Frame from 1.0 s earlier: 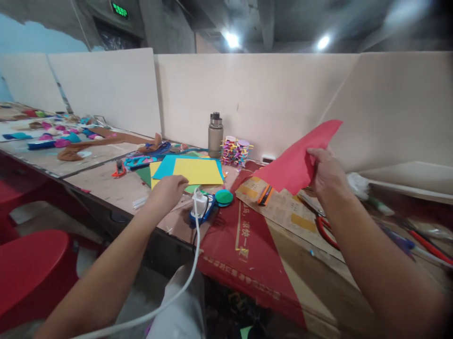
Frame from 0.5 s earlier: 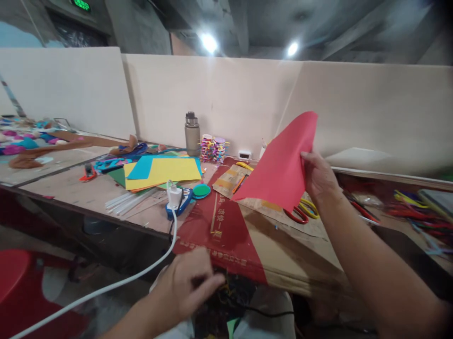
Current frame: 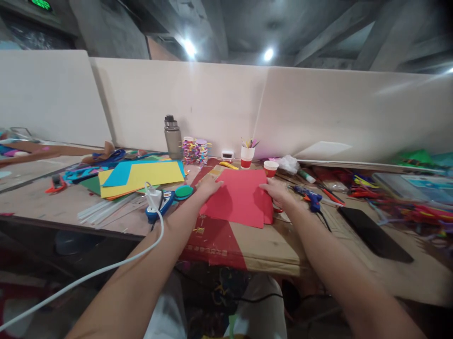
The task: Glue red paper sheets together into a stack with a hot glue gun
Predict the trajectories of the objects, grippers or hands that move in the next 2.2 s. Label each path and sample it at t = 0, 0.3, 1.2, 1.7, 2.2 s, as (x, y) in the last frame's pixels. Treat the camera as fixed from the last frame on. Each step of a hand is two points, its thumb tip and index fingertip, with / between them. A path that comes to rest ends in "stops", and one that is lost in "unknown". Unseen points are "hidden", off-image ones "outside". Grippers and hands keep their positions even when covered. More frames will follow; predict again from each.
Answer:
stack of red paper sheets: (239, 196) (239, 196) (246, 182) (228, 158) (237, 178)
left hand: (226, 184)/(219, 182) (225, 173)/(219, 173) (220, 166)/(213, 156) (239, 170)/(242, 174) (225, 165)/(228, 163)
right hand: (256, 188)/(255, 181) (253, 186)/(256, 176) (265, 177)/(263, 171) (233, 192)/(229, 176) (269, 165)/(260, 172)

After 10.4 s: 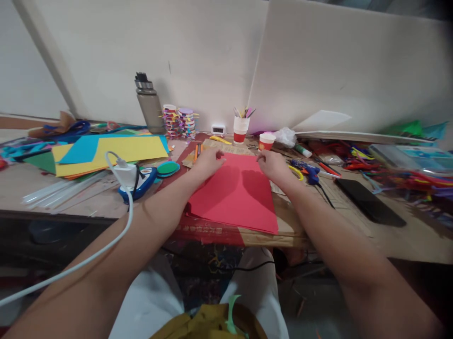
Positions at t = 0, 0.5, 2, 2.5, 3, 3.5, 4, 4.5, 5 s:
left hand: (224, 160)/(224, 156) (219, 165)/(214, 159) (216, 166)/(211, 165) (215, 166)/(210, 164) (230, 169)/(226, 160) (232, 176)/(229, 167) (234, 177)/(229, 166) (228, 182)/(228, 171) (230, 177)/(228, 172)
right hand: (262, 160)/(257, 163) (259, 169)/(265, 169) (253, 172)/(258, 171) (254, 177)/(257, 172) (246, 170)/(242, 165) (234, 188)/(235, 175) (234, 187)/(236, 173) (234, 186)/(236, 172) (235, 184)/(234, 172)

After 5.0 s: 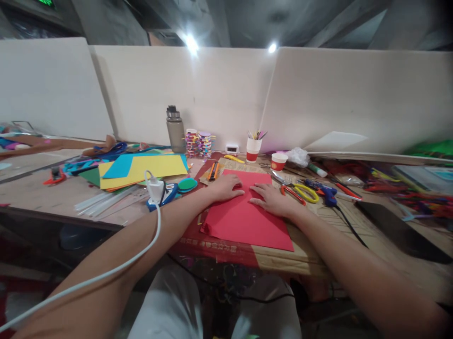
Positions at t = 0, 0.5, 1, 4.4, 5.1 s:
left hand: (244, 193)/(242, 189) (237, 184)/(230, 179) stops

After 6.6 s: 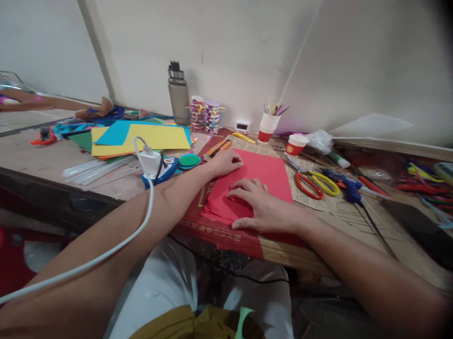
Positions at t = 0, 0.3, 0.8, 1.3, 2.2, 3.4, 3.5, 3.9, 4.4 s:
single red paper sheet: hidden hidden hidden hidden (252, 190) (255, 182) (255, 186) (251, 187) (249, 201)
left hand: (242, 164)/(241, 165) (241, 164)/(241, 165) (242, 164)/(243, 164) (242, 165)/(244, 165) (254, 157)/(249, 160) (236, 130)/(237, 145) (236, 136)/(234, 150) (231, 133)/(238, 146) (241, 177)/(245, 163)
right hand: (232, 228)/(226, 199) (232, 225)/(226, 202) (233, 216)/(230, 193) (234, 214)/(230, 198) (260, 169)/(258, 179) (283, 178)/(275, 170) (283, 192)/(271, 182) (286, 195)/(274, 192) (278, 186)/(260, 176)

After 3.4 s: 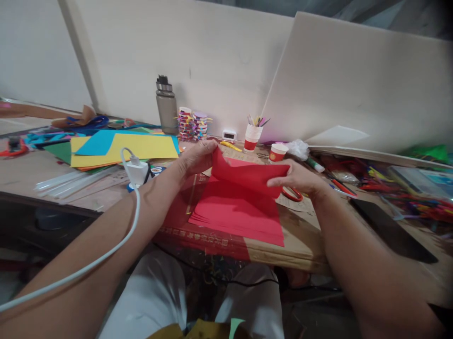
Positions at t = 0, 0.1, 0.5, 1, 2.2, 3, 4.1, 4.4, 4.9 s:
single red paper sheet: (241, 188) (241, 192) (238, 194) (237, 207) (235, 210) (233, 213) (230, 221) (234, 226) (242, 222)
left hand: (221, 141)/(223, 155) (221, 147)/(220, 159) (218, 144)/(225, 156) (229, 184)/(232, 171) (228, 164)/(228, 158) (229, 169)/(227, 163) (228, 167)/(226, 159) (226, 163)/(228, 157) (218, 156)/(223, 154)
right hand: (265, 183)/(259, 177) (266, 196)/(256, 188) (269, 199)/(259, 197) (261, 191)/(246, 182) (242, 201)/(242, 180) (249, 181)/(254, 171) (254, 182)/(253, 177) (256, 184)/(253, 181) (256, 177)/(255, 171)

